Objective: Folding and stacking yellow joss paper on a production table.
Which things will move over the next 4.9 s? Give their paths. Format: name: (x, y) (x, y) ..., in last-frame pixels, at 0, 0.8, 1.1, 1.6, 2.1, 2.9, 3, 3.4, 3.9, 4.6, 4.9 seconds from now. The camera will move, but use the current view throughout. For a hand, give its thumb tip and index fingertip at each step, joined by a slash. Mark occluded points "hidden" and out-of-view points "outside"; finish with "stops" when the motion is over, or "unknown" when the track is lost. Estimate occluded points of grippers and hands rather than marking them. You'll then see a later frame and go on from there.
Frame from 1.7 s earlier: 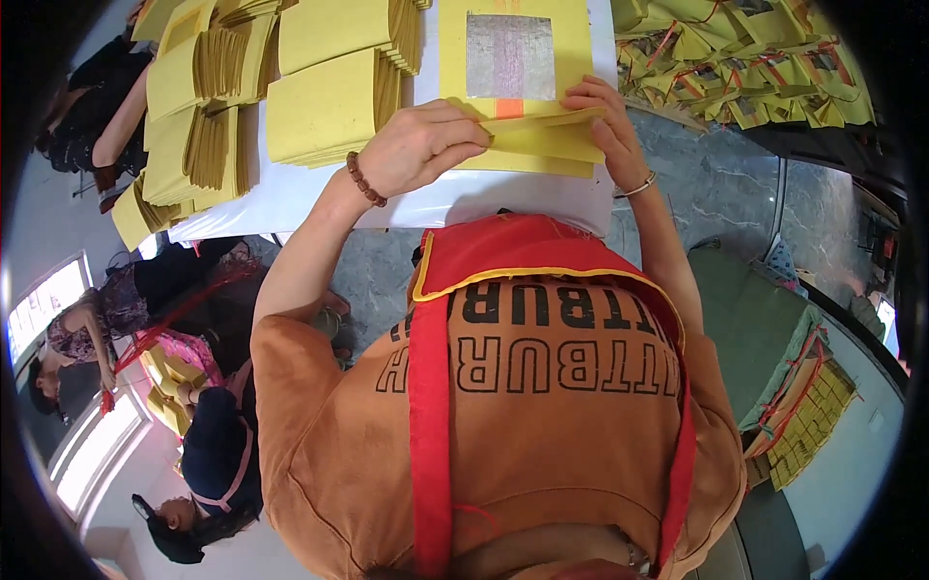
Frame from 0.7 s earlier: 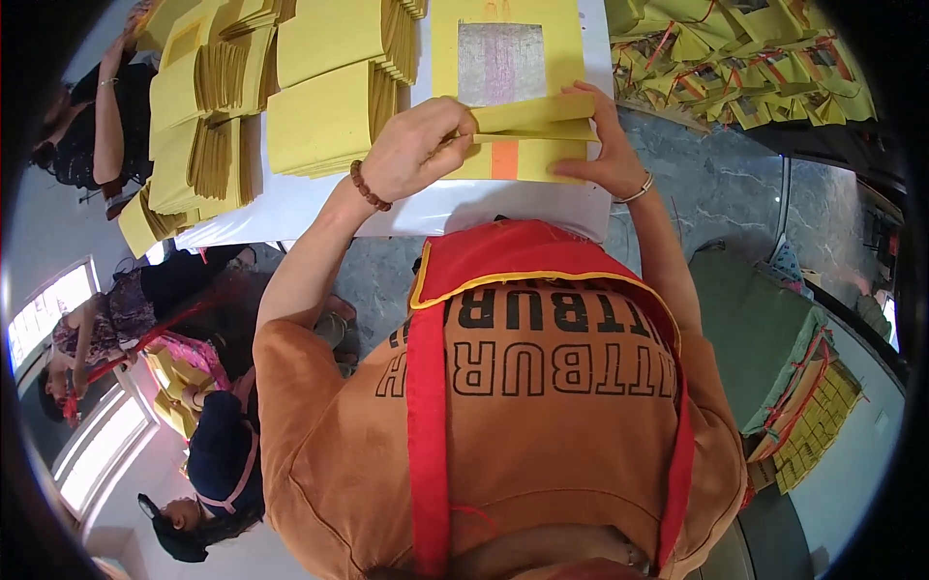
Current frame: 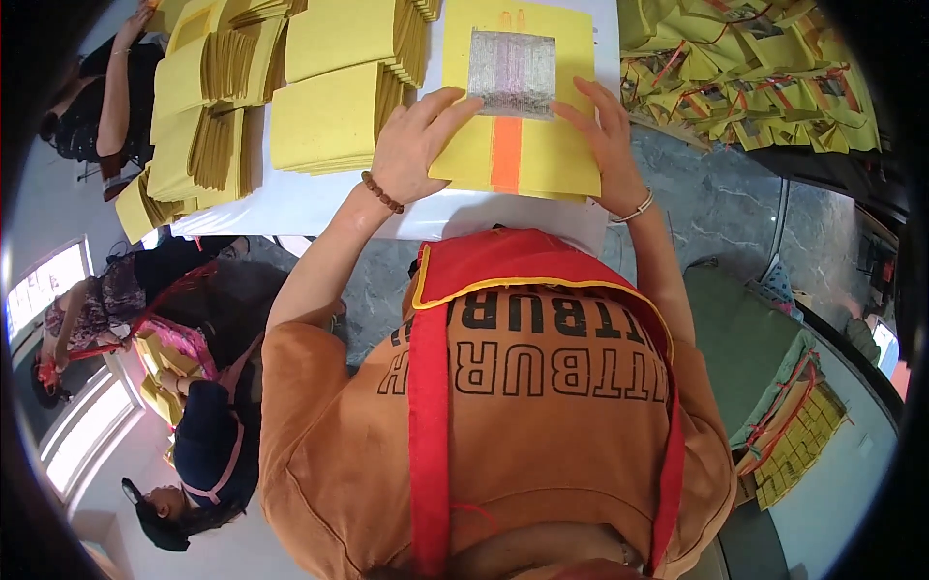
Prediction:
yellow joss paper sheaf with silver foil: (514, 99) (520, 117) (533, 88) (522, 79) (518, 80) (517, 69) (518, 70) (522, 71) (520, 82) outside outside
left hand: (468, 156)/(475, 102) (468, 161)/(483, 144) (477, 107)/(475, 104) (468, 92)/(454, 87) (472, 84)/(438, 46) (525, 124)/(547, 89) (522, 125)/(546, 89) (517, 126)/(531, 75) (512, 137)/(520, 85) (508, 91)/(541, 53) (487, 36)/outside
right hand: (555, 159)/(558, 104) (577, 190)/(554, 168) (583, 118)/(587, 87) (570, 106)/(574, 74) (568, 99)/(573, 71) (549, 125)/(563, 75) (521, 171)/(526, 109) unknown

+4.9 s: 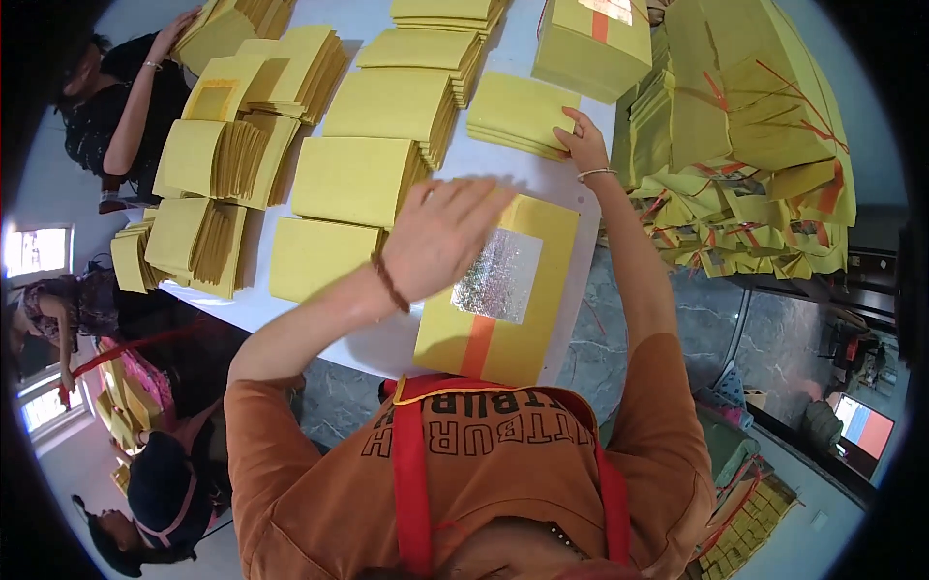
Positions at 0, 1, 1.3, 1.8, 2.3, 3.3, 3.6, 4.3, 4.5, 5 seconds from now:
yellow joss paper sheaf with silver foil: (496, 280) (496, 280) (496, 280) (496, 280) (496, 275) (498, 264) (498, 262) (499, 282) (492, 310) (499, 283)
left hand: (481, 230)/(507, 187) (486, 154)/(499, 136) (503, 114)/(519, 99) (448, 273)/(470, 252) (452, 362)/(475, 333) (457, 339)/(452, 332) (457, 333)/(455, 329) (422, 330)/(448, 311) (427, 354)/(444, 334) (450, 282)/(427, 297)
right hand: (556, 127)/(561, 109) (514, 172)/(509, 142) (511, 158)/(510, 137) (556, 190)/(555, 162) (536, 316)/(532, 302) (550, 306)/(532, 300) (554, 313)/(533, 301) (545, 339)/(536, 328) (543, 362)/(535, 350) (545, 314)/(555, 289)

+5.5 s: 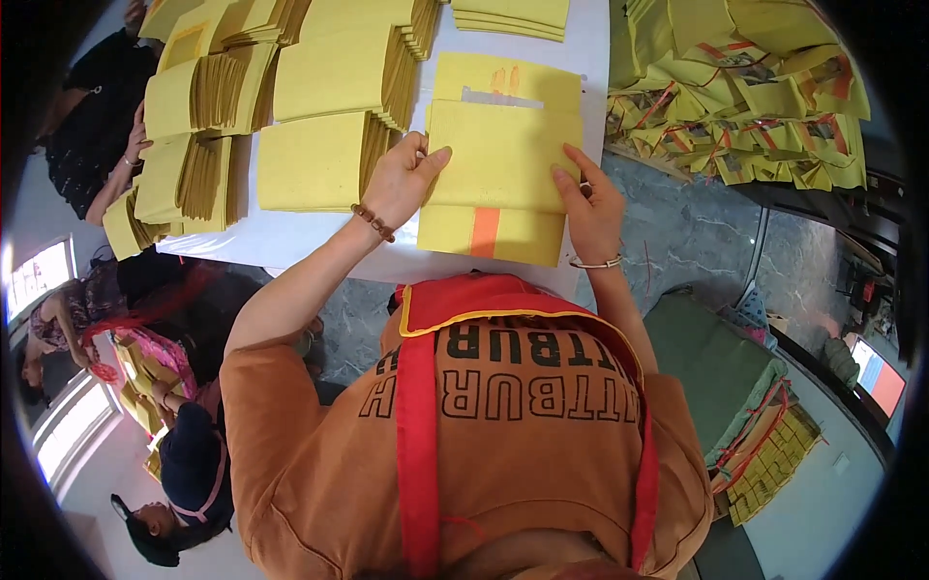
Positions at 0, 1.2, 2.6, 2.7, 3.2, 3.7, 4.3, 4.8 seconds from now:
yellow joss paper sheaf with silver foil: (504, 155) (498, 153) (511, 149) (525, 125) outside (513, 4) hidden hidden
small stack of folded yellow joss paper: (511, 22) (511, 22) (511, 22) (511, 22) (511, 22) (511, 22) (521, 2) (516, 3)
left hand: (446, 152)/(428, 165) (510, 193)/(527, 148) (489, 175)/(522, 136) (501, 145)/(536, 104) (501, 15)/outside (496, 36)/(514, 2) (475, 12)/(467, 13) (467, 14)/outside
right hand: (556, 176)/(565, 152) (504, 241)/(518, 185) (597, 157)/(598, 132) (610, 124)/(607, 94) (552, 4)/outside (539, 9)/outside (522, 20)/(552, 0) (517, 20)/outside

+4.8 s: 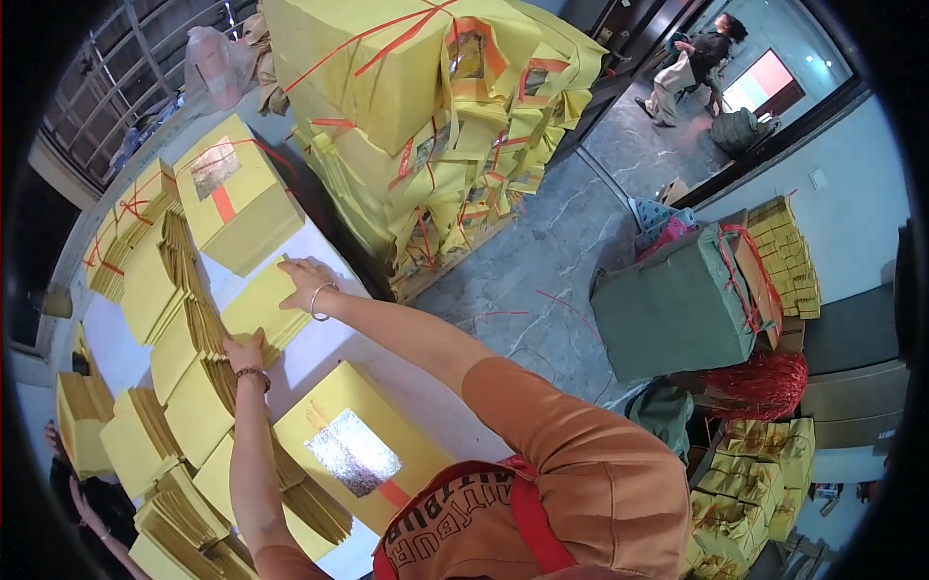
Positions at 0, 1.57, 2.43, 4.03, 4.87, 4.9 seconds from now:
small stack of folded yellow joss paper: (267, 309) (291, 292) (280, 302) (275, 290) stops
left hand: (255, 329)/(227, 329) (283, 325)/(260, 302) (256, 308)/(259, 322) (294, 340)/(272, 296) (276, 440)/(262, 409) (293, 451)/(279, 421)
right hand: (282, 311)/(281, 266) (318, 298)/(310, 252) (291, 296)/(294, 274) unknown

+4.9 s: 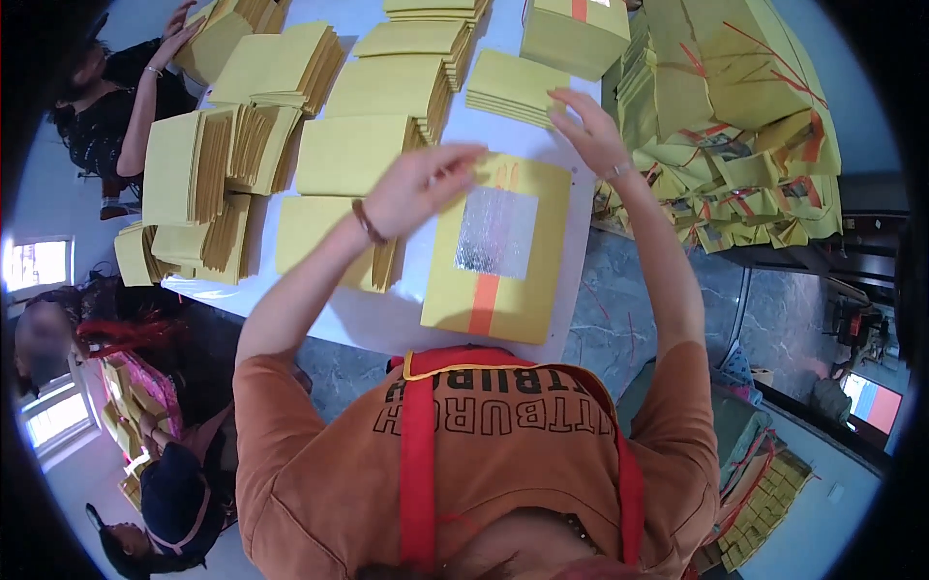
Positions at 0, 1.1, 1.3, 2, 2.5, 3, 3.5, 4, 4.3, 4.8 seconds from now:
yellow joss paper sheaf with silver foil: (495, 239) (498, 237) (499, 235) (499, 229) (500, 226) (495, 283) (502, 248) stops
left hand: (469, 176)/(481, 148) (465, 324)/(478, 295) (466, 319)/(472, 301) (465, 285)/(462, 280) (442, 285)/(460, 243) (436, 318)/(455, 298) (448, 265)/(440, 269) (451, 253)/(439, 252) (452, 253)/(434, 236) (477, 263)/(467, 223)
right hand: (553, 120)/(553, 97) (535, 273)/(527, 265) (538, 271)/(526, 264) (550, 271)/(531, 263) (535, 275)/(527, 262) (548, 331)/(535, 319) (546, 279)/(554, 251) (540, 269)/(549, 241) (538, 270)/(546, 243) (537, 269)/(543, 246)

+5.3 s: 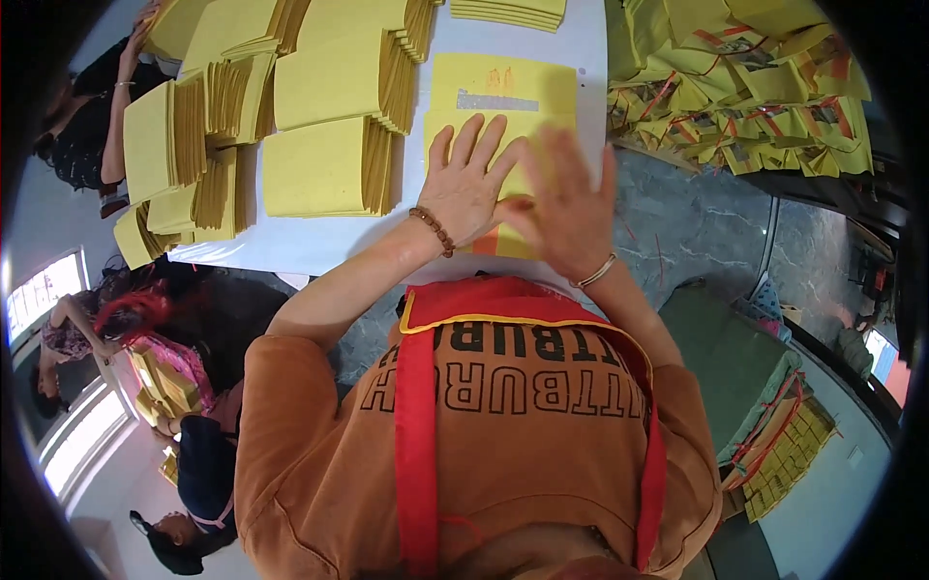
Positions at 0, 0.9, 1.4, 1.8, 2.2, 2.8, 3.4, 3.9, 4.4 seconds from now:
yellow joss paper sheaf with silver foil: (498, 159) (499, 157) (511, 145) outside outside outside outside outside outside
left hand: (521, 199)/(516, 142) (488, 213)/(505, 143) (488, 188)/(511, 142) (510, 171)/(506, 107) (512, 202)/(510, 145) (511, 202)/(510, 144) (513, 204)/(512, 147) (509, 209)/(507, 152) (504, 193)/(502, 139)
right hand: (521, 195)/(534, 149) (560, 174)/(560, 127) (594, 138)/(611, 98) (600, 9)/outside outside outside (506, 21)/(491, 0) (493, 37)/(482, 7) (499, 30)/outside

